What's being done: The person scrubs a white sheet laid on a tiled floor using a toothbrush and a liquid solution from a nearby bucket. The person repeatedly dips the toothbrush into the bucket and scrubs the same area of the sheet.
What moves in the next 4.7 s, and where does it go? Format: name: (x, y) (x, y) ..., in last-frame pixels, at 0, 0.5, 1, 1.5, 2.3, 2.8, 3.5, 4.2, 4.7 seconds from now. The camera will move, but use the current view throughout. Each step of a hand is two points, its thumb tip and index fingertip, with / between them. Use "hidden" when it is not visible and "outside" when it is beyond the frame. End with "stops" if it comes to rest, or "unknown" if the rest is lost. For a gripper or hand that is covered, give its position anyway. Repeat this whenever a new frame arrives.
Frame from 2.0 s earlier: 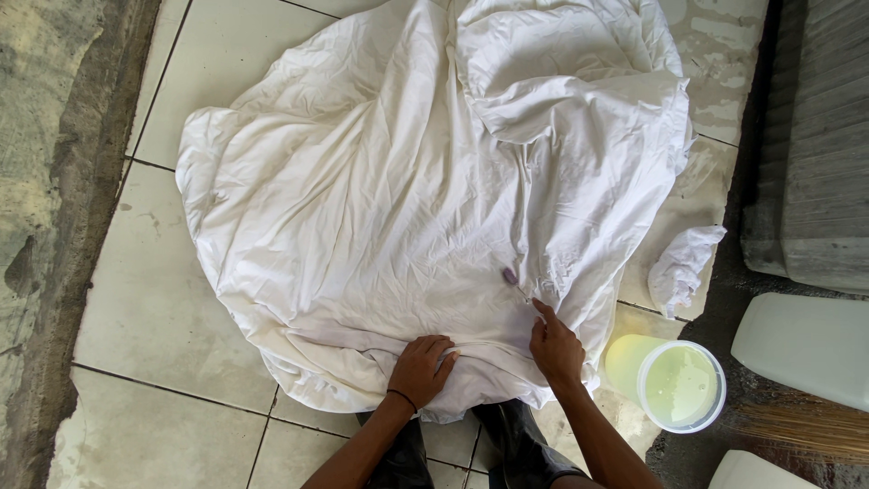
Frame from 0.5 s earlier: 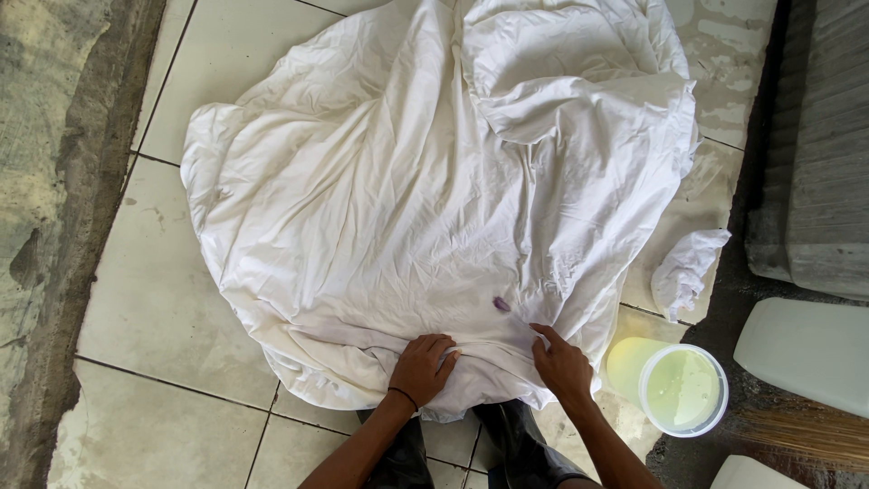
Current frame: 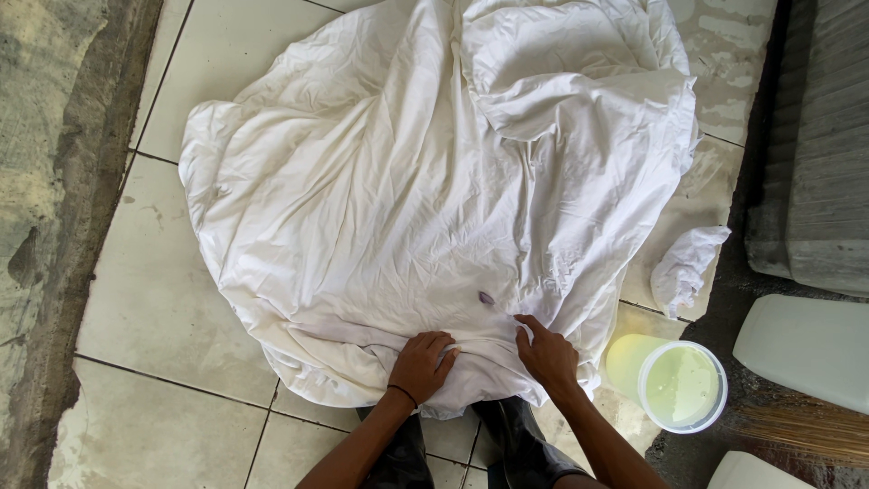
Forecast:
purple and white toothbrush: (508, 314) (511, 312) (462, 304) (462, 306) (446, 309) (463, 310) (560, 341) (678, 418) (647, 401)
left hand: (455, 351)/(453, 343) (456, 350)/(453, 343) (456, 350)/(453, 342) (455, 350)/(453, 342) (456, 350)/(453, 342) (456, 348)/(453, 342) (510, 338)/(510, 334) (608, 398)/(599, 389) (565, 372)/(556, 359)
right hand: (521, 329)/(518, 320) (521, 325)/(521, 317) (476, 317)/(474, 306) (476, 317)/(474, 307) (461, 319)/(459, 308) (477, 323)/(476, 313) (574, 370)/(564, 355) (685, 455)/(675, 422) (656, 439)/(645, 406)

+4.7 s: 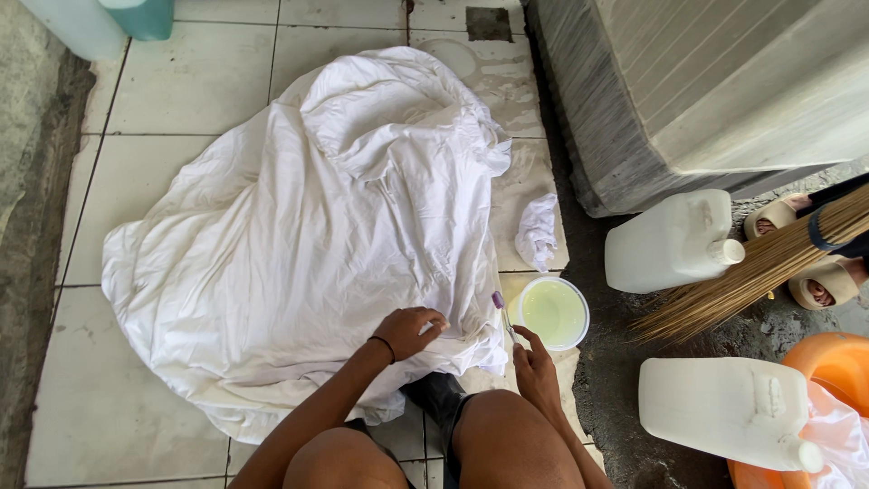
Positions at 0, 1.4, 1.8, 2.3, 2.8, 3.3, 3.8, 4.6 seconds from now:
purple and white toothbrush: (508, 322) (393, 311) (394, 320) (377, 318) (388, 314) (384, 318) (394, 311) (383, 324)
left hand: (444, 326)/(443, 324) (359, 377)/(356, 387) stops
right hand: (520, 345)/(512, 329) (404, 320)/(398, 311) (406, 325)/(399, 317) (389, 322)/(384, 316) (398, 320)/(396, 312) (396, 325)/(391, 316) (405, 320)/(403, 312) (395, 331)/(390, 322)

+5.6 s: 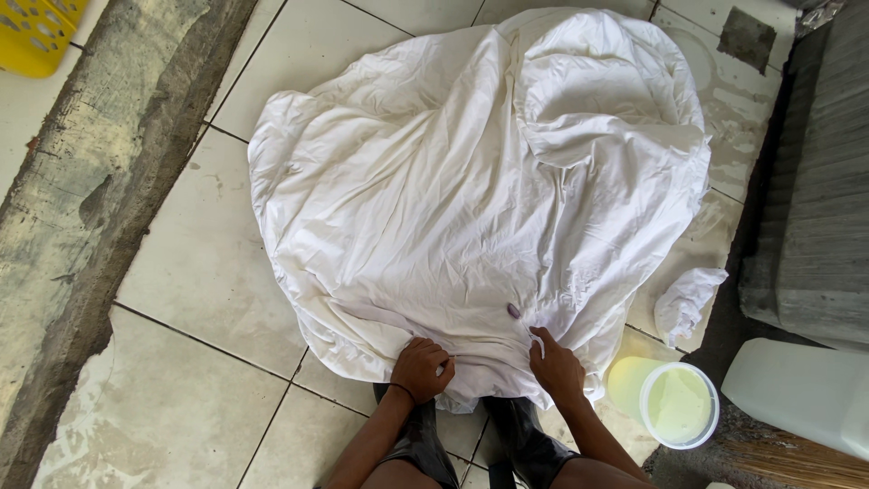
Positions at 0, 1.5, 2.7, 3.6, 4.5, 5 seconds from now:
purple and white toothbrush: (527, 327) (502, 312) (488, 317) (484, 317) (471, 315) (474, 316)
right hand: (537, 344)/(533, 332) (505, 329)/(501, 317) (497, 329)/(489, 321) (493, 329)/(487, 322) (481, 326)/(474, 318) (482, 326)/(477, 320)

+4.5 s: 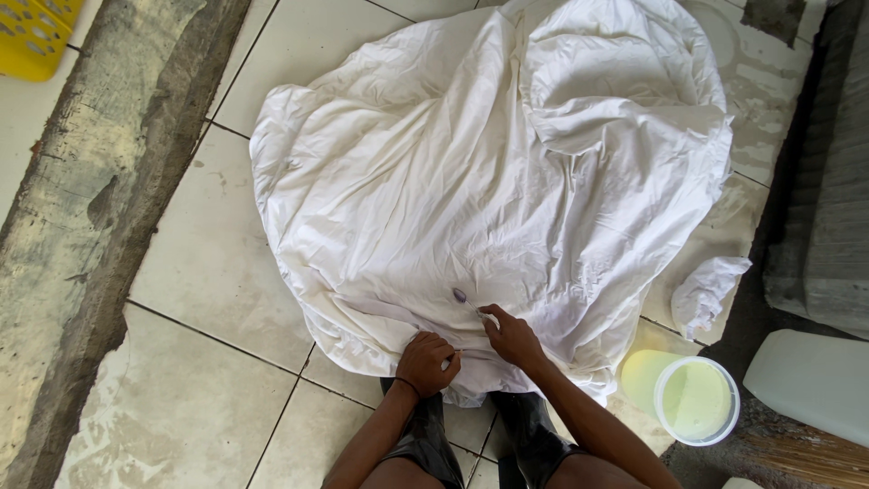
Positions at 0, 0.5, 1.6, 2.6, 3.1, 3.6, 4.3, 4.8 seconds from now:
purple and white toothbrush: (477, 310) (480, 311) (511, 307) (529, 320) (543, 312) (549, 318) (538, 298) (505, 318)
left hand: (459, 352)/(447, 364) (461, 352)/(448, 364) (459, 353)/(447, 364) (460, 353)/(448, 363) (462, 354)/(448, 364) (461, 353)/(448, 363) (463, 348)/(452, 356) (444, 322)/(439, 321)
right hand: (487, 322)/(480, 313) (488, 321)/(483, 315) (518, 316)/(517, 314) (535, 327)/(532, 328) (551, 326)/(549, 326) (554, 330)/(553, 331) (535, 317)/(542, 313) (522, 331)/(517, 320)

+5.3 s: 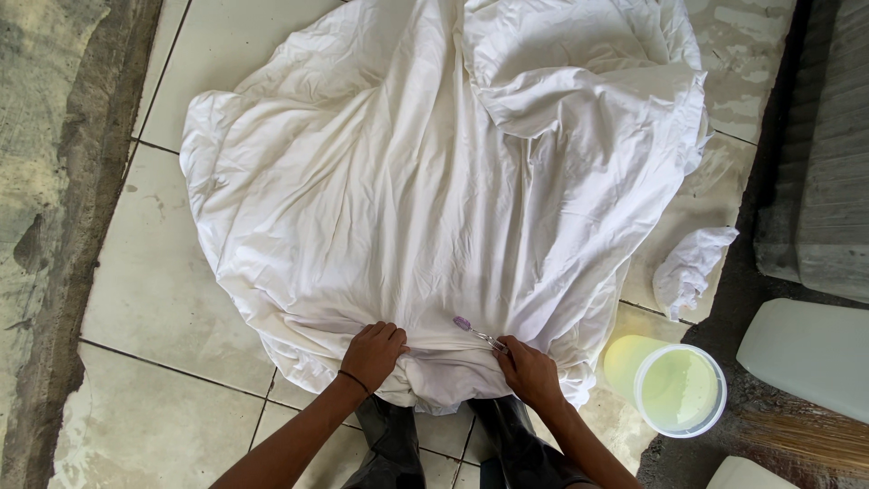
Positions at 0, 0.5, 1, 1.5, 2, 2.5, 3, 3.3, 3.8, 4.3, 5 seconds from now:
purple and white toothbrush: (483, 337) (543, 277) (566, 262) (583, 268) (584, 275) (580, 277) (542, 305) (517, 319) (520, 327) (541, 329) (573, 322)
left hand: (405, 344)/(397, 346) (419, 265)/(383, 257) (411, 255)/(402, 255) (408, 251)/(403, 254) (410, 250)/(400, 254) (395, 253)/(389, 256) (403, 259)/(394, 267) (396, 261)/(388, 266) (387, 267)/(378, 274) (385, 273)/(375, 277) (378, 279)/(368, 289)
right hand: (497, 353)/(502, 344) (532, 299)/(547, 298) (550, 283)/(554, 288) (568, 288)/(570, 296) (571, 292)/(572, 302) (568, 293)/(571, 302) (529, 325)/(553, 322) (520, 339)/(530, 327) (533, 342)/(538, 342) (552, 350)/(551, 347) (569, 342)/(577, 346)

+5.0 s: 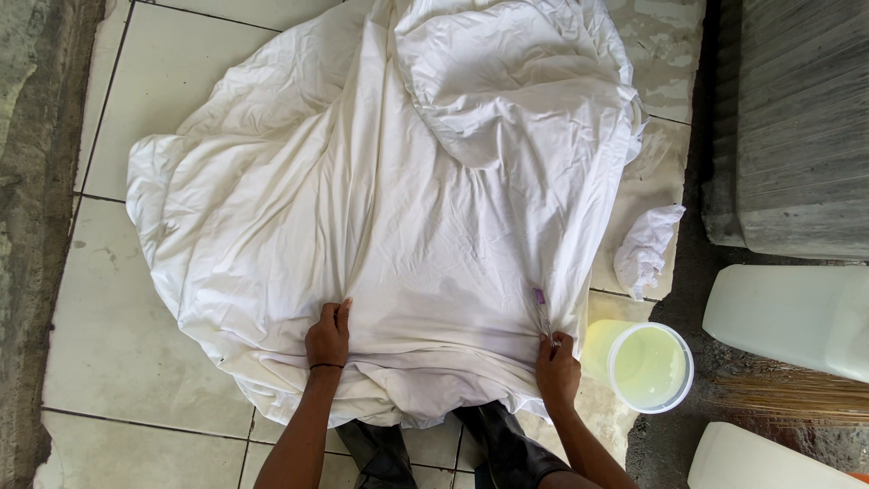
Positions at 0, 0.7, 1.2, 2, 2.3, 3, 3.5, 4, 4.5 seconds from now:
purple and white toothbrush: (545, 318) (479, 298) (504, 297) (630, 386) (638, 380) (491, 300) (485, 310) (574, 327) (635, 389)
left hand: (347, 303)/(340, 314) (345, 303)/(339, 315) (344, 302)/(338, 315) (451, 354)/(449, 350) (440, 390)/(436, 387) (423, 380)/(417, 383) stops
right hand: (544, 338)/(552, 340) (488, 314)/(494, 320) (508, 312)/(505, 323) (628, 417)/(625, 406) (631, 415)/(631, 405) (500, 324)/(495, 309) (499, 331)/(490, 315) (574, 364)/(577, 338) (628, 420)/(632, 395)

